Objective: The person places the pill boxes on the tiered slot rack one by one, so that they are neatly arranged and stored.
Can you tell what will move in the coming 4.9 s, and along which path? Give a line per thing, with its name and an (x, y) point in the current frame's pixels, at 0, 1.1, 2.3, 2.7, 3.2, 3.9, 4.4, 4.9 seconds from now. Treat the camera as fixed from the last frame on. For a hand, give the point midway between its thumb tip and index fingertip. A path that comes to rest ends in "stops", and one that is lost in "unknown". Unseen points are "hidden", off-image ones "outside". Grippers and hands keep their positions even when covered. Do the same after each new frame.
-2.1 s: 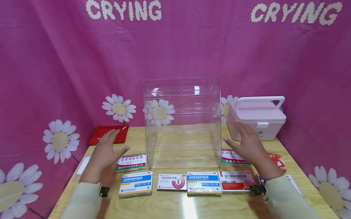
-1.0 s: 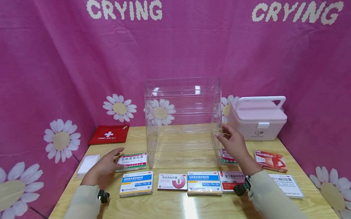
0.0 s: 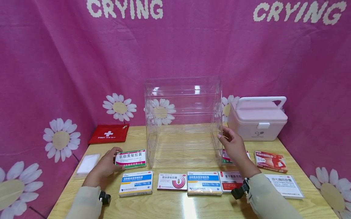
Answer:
white pill box with green and magenta stripes: (131, 159) (121, 122) (179, 78) (183, 79) (194, 80) (199, 84) stops
left hand: (128, 157) (114, 125) (168, 80) (172, 77) (182, 77) (188, 79) (188, 80) (178, 93)

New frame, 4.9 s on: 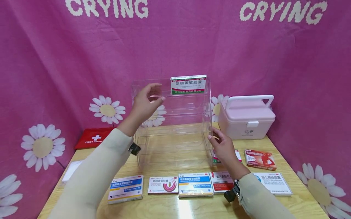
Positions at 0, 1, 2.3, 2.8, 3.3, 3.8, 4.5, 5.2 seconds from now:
white pill box with blue and yellow stripes: (126, 189) (126, 189) (124, 188) (122, 187) (120, 186) (129, 161) (141, 84) (143, 73)
left hand: (167, 93) (132, 180) (127, 184) (121, 179) (116, 175) (122, 150) (131, 82) (134, 70)

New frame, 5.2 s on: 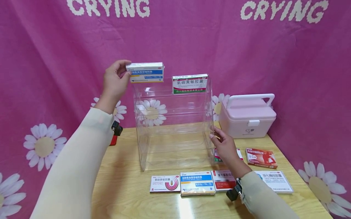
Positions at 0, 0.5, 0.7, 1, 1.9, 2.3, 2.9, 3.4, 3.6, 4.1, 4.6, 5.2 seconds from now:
white pill box with blue and yellow stripes: (145, 72) (153, 78) (152, 82) stops
left hand: (135, 70) (144, 72) (143, 75) (144, 77) (143, 78) (136, 97) (145, 132) stops

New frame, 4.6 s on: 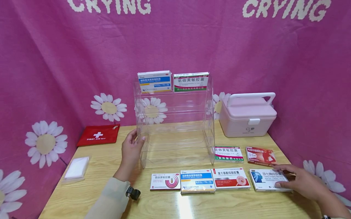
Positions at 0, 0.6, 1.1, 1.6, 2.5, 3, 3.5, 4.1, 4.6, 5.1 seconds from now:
white pill box with a blue head picture: (270, 180) (271, 180) (270, 177) (260, 145) (179, 98) (162, 99) (156, 102) stops
right hand: (273, 173) (271, 174) (278, 169) (271, 138) (193, 93) (175, 92) (171, 97) (186, 106) (235, 139) (258, 147)

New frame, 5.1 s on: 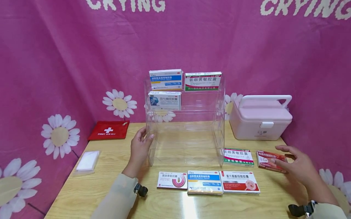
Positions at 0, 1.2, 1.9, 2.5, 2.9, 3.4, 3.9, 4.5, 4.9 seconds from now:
red-orange pill box with a figure picture: (271, 161) (274, 162) (275, 162) (274, 150) (245, 115) (202, 91) (199, 93) (197, 99) (197, 100)
right hand: (270, 151) (276, 156) (282, 156) (284, 146) (258, 112) (218, 87) (212, 90) (209, 95) (210, 96)

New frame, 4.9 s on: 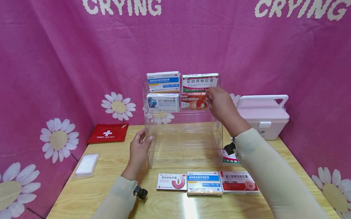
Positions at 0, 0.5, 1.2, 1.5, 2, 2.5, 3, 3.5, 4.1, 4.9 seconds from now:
white pill box with green and magenta stripes: (230, 158) (230, 158) (230, 158) (237, 155) (241, 153) (245, 152) (248, 146) (242, 130) (212, 107) (171, 119)
right hand: (208, 97) (225, 118) (241, 153) (241, 154) (251, 149) (255, 148) (261, 143) (255, 129) (226, 104) (181, 112)

